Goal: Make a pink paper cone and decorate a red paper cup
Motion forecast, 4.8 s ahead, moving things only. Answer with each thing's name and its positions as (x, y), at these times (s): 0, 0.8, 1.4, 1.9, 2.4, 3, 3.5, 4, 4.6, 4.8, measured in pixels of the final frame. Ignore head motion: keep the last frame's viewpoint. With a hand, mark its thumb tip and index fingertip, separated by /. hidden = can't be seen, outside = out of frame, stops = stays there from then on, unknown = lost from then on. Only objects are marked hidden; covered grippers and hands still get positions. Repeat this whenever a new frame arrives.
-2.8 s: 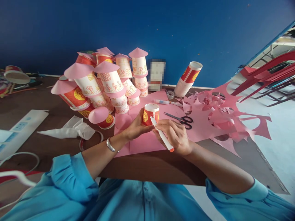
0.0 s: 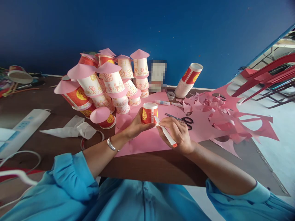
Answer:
red paper cup with gold emblem: (150, 114) (149, 114) (150, 114) (150, 114) (148, 113) (150, 111) (150, 111) (151, 108) (146, 116) (146, 116)
white marker pen with red end: (166, 133) (169, 130) (166, 131) (166, 134) (173, 117) (166, 115) (165, 108) (166, 106) (159, 115) (161, 112)
left hand: (157, 124)/(152, 111) (157, 123)/(151, 114) (157, 124)/(152, 111) (156, 124)/(152, 110) (154, 122)/(155, 107) (148, 120)/(152, 103) (145, 112)/(150, 100) (148, 106)/(147, 97) (154, 128)/(146, 108) (154, 129)/(146, 107)
right hand: (159, 125)/(158, 128) (162, 123)/(161, 126) (159, 124)/(159, 127) (159, 127)/(157, 130) (163, 119)/(162, 111) (152, 128)/(158, 108) (146, 122)/(156, 102) (146, 119)/(156, 101) (147, 126)/(151, 107) (152, 122)/(154, 104)

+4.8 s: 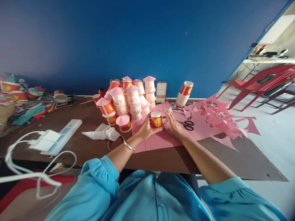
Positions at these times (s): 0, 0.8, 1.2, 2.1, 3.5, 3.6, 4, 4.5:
red paper cup with gold emblem: (156, 120) (157, 124) (157, 124) (156, 126) (157, 127) (157, 127) (156, 125) (154, 122)
left hand: (163, 128)/(156, 113) (162, 131)/(156, 113) (162, 131)/(157, 115) (161, 133)/(157, 116) (159, 135)/(156, 118) (160, 134)/(156, 118) (161, 133)/(156, 118) (160, 128)/(155, 116)
right hand: (161, 126)/(161, 111) (167, 129)/(159, 116) (168, 128)/(157, 119) (165, 127)/(160, 118) (165, 126)/(158, 116) (165, 126)/(158, 116) (165, 127)/(161, 115) (165, 124)/(161, 117)

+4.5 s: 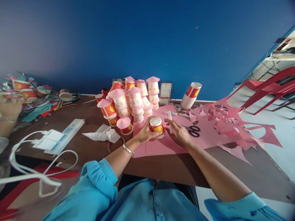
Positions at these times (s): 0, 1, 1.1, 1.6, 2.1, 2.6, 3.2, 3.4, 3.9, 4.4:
red paper cup with gold emblem: (156, 126) (161, 124) (160, 124) (161, 124) (162, 122) (161, 122) (162, 122) (162, 124) stops
white marker pen with red end: (171, 122) (173, 120) (173, 120) (177, 119) stops
left hand: (162, 133)/(157, 119) (161, 135)/(160, 116) (162, 136)/(160, 117) (160, 135)/(160, 118) (159, 132)/(160, 117) (160, 133)/(161, 118) (158, 132)/(163, 119) (161, 135)/(162, 119) (158, 133)/(163, 121) (162, 138)/(165, 120)
right hand: (168, 128)/(163, 120) (160, 134)/(166, 115) (160, 134)/(167, 115) (160, 137)/(173, 113) (162, 133)/(174, 111) (163, 134)/(174, 111) (162, 136)/(174, 111) (161, 136)/(172, 112) (167, 139)/(173, 111) (164, 141)/(172, 112)

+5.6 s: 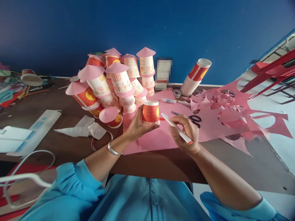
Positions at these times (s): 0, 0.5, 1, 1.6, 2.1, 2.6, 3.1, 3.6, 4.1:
white marker pen with red end: (177, 129) (176, 135) (175, 135) (174, 134) (175, 132) (172, 127) (171, 130) stops
left hand: (161, 125)/(149, 107) (162, 125)/(150, 106) (162, 126)/(150, 108) (160, 123)/(150, 108) (157, 123)/(151, 108) (152, 120)/(152, 106) (146, 114)/(151, 104) stops
right hand: (170, 125)/(168, 122) (166, 130)/(164, 130) (166, 129)/(164, 130) (166, 129)/(164, 129) (166, 130)/(165, 124) (163, 130)/(162, 115) (161, 135)/(160, 119) (161, 134)/(160, 119) (161, 132)/(159, 119)

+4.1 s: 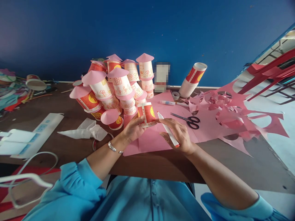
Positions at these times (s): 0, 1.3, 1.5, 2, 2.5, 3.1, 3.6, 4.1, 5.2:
white marker pen with red end: (168, 130) (168, 131) (168, 131) (167, 132) (173, 137) (173, 136) (176, 132) (178, 131) (180, 131)
left hand: (145, 115)/(151, 107) (148, 115)/(150, 106) (146, 114)/(150, 107) (146, 115)/(151, 106) (144, 113)/(147, 111) (144, 114)/(151, 111) (150, 121)/(153, 110) (153, 122)/(152, 114) (158, 126)/(156, 116)
right hand: (160, 133)/(158, 120) (159, 134)/(157, 121) (159, 134)/(158, 121) (158, 134)/(156, 121) (163, 137)/(159, 124) (165, 131)/(163, 126) (166, 126)/(166, 125) (167, 126)/(167, 125) (167, 125)/(168, 126)

